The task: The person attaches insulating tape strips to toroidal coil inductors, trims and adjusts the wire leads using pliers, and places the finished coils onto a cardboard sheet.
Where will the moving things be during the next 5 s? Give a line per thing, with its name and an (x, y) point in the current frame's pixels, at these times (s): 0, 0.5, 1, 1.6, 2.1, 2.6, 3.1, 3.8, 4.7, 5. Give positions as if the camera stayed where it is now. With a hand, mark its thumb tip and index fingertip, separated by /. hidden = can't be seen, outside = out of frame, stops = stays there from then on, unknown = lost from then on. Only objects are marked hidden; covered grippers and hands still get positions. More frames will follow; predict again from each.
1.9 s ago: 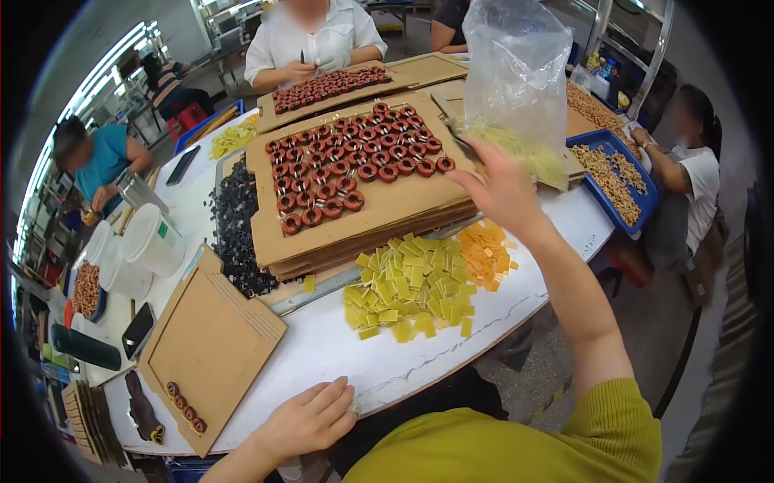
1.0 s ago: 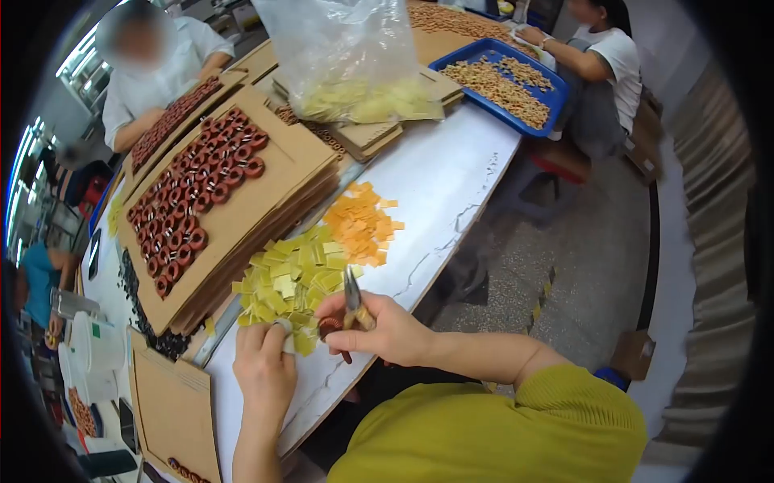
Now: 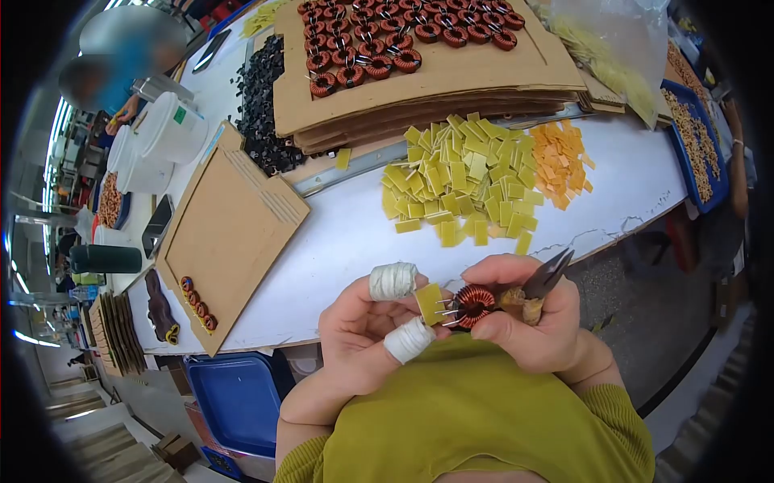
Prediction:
needle-nose pliers: (536, 287) (549, 318) (546, 361) (536, 346) (517, 382) (519, 373) (523, 350) (515, 288) (481, 296) (477, 286)
copper toroidal coil: (473, 305) (485, 313) (491, 334) (483, 328) (471, 333) (469, 329) (477, 329) (480, 310) (464, 328) (464, 320)
yellow insulating plate: (431, 303) (437, 311) (448, 330) (451, 329) (446, 332) (443, 332) (449, 329) (462, 328) (454, 329) (451, 319)
left hand: (422, 336)/(412, 276) (436, 339)/(414, 295) (448, 359)/(435, 325) (421, 347)/(442, 332) (451, 349)/(430, 334) (456, 353)/(430, 336) (463, 347)/(454, 329) (457, 329)/(468, 300) (438, 330)/(458, 296) (443, 329)/(454, 292)
right hand: (475, 328)/(470, 275) (473, 329)/(480, 295) (485, 340)/(496, 317) (493, 331)/(489, 314) (469, 331)/(486, 315) (465, 332)/(482, 310) (472, 336)/(482, 312) (471, 321)/(468, 298) (462, 317)/(457, 315) (460, 311)/(454, 305)

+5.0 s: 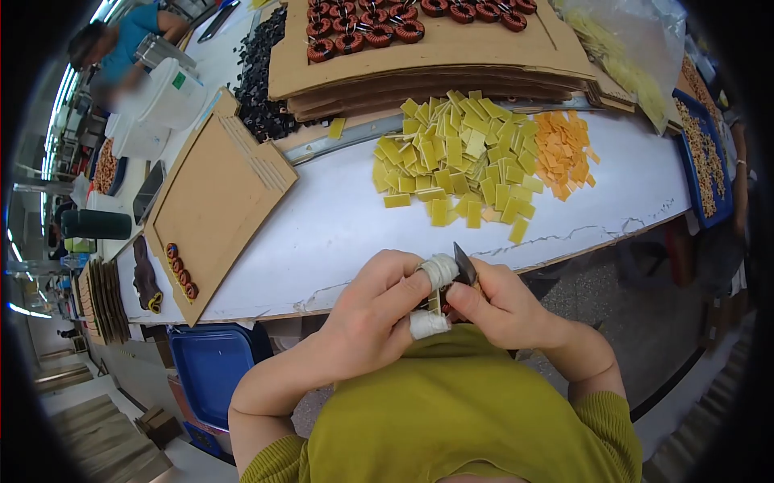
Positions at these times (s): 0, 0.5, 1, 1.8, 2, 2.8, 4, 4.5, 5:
needle-nose pliers: (466, 268) (469, 295) (453, 304) (458, 304) (453, 305) (561, 181) (494, 252) (463, 234) (443, 252)
copper toroidal coil: (449, 304) (427, 306) (418, 319) hidden hidden (461, 266) (455, 270) (440, 253) (427, 261)
yellow insulating plate: (434, 302) (412, 306) (430, 318) (437, 297) (436, 294) (441, 268) (433, 291) (425, 261) (417, 269)
small orange insulating strip: hidden hidden hidden hidden hidden hidden (451, 282) (437, 270) (428, 262)
left hand: (425, 312)/(439, 272) (436, 347)/(426, 271) (444, 340)/(439, 279) (451, 332)/(451, 265) (449, 326)/(451, 263) (458, 304)/(444, 228) (442, 304)/(441, 258) (438, 278)/(428, 233) (419, 283)/(406, 253)
right hand: (444, 293)/(438, 287) (486, 296)/(468, 272) (488, 301)/(478, 284) (487, 297)/(484, 279) (485, 296)/(485, 279) (557, 194)/(568, 188) (453, 288)/(453, 254) (444, 260)/(444, 237) (449, 264)/(463, 256)

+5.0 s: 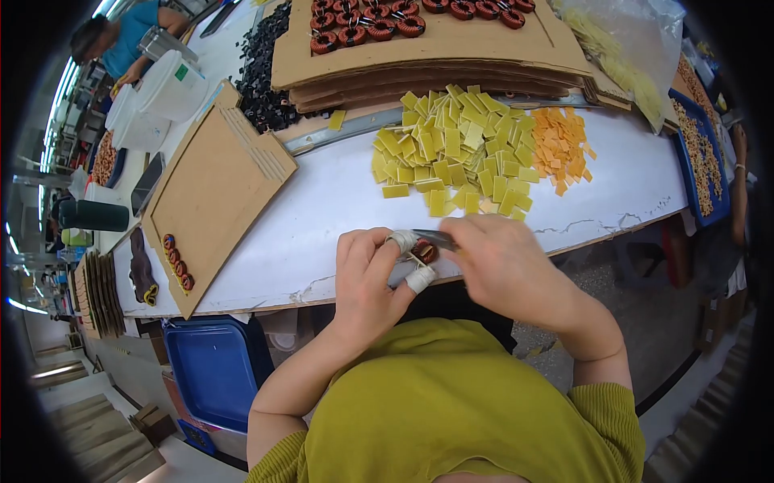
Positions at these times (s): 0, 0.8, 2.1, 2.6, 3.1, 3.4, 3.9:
needle-nose pliers: (441, 240) (448, 257) (453, 246) hidden hidden hidden hidden
copper toroidal coil: (424, 251) (427, 240) hidden hidden (157, 237) (163, 243) hidden
left hand: (417, 273)/(404, 242) (419, 271)/(417, 263) (416, 278)/(418, 268) unknown
right hand: (447, 253)/(461, 245) (458, 275)/(483, 264) (469, 261)/(479, 250) unknown

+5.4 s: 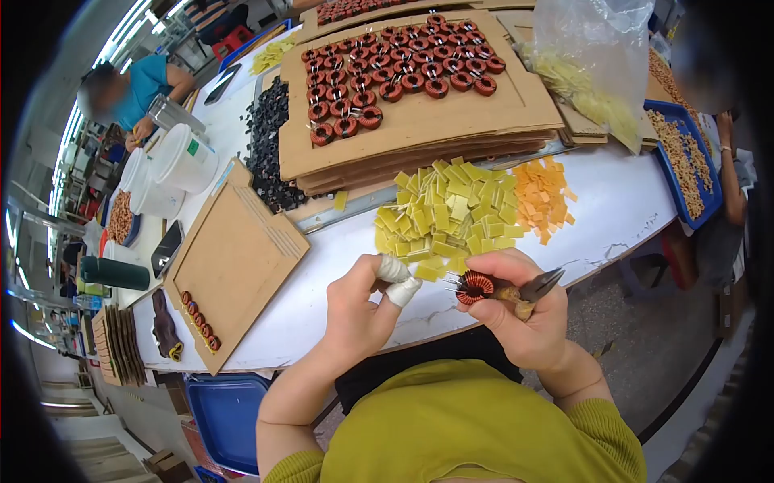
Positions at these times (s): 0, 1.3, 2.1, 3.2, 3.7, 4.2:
needle-nose pliers: (535, 290) (505, 317) (499, 356) (501, 379) (487, 356) (494, 298)
copper toroidal coil: (474, 287) (456, 315) (456, 338) (459, 351) (458, 343) (456, 336)
yellow insulating plate: hidden (413, 320) (420, 333) (433, 348) stops
left hand: (409, 283)/(399, 276) (403, 331)/(405, 285) (416, 349)/(414, 310) (432, 360)/(432, 333) (432, 356)/(438, 334) (438, 352)/(436, 322)
right hand: (469, 309)/(471, 264) (445, 326)/(452, 300) (461, 340)/(456, 325) (450, 358)/(464, 338) (449, 348)/(456, 331) (453, 342)/(443, 318)

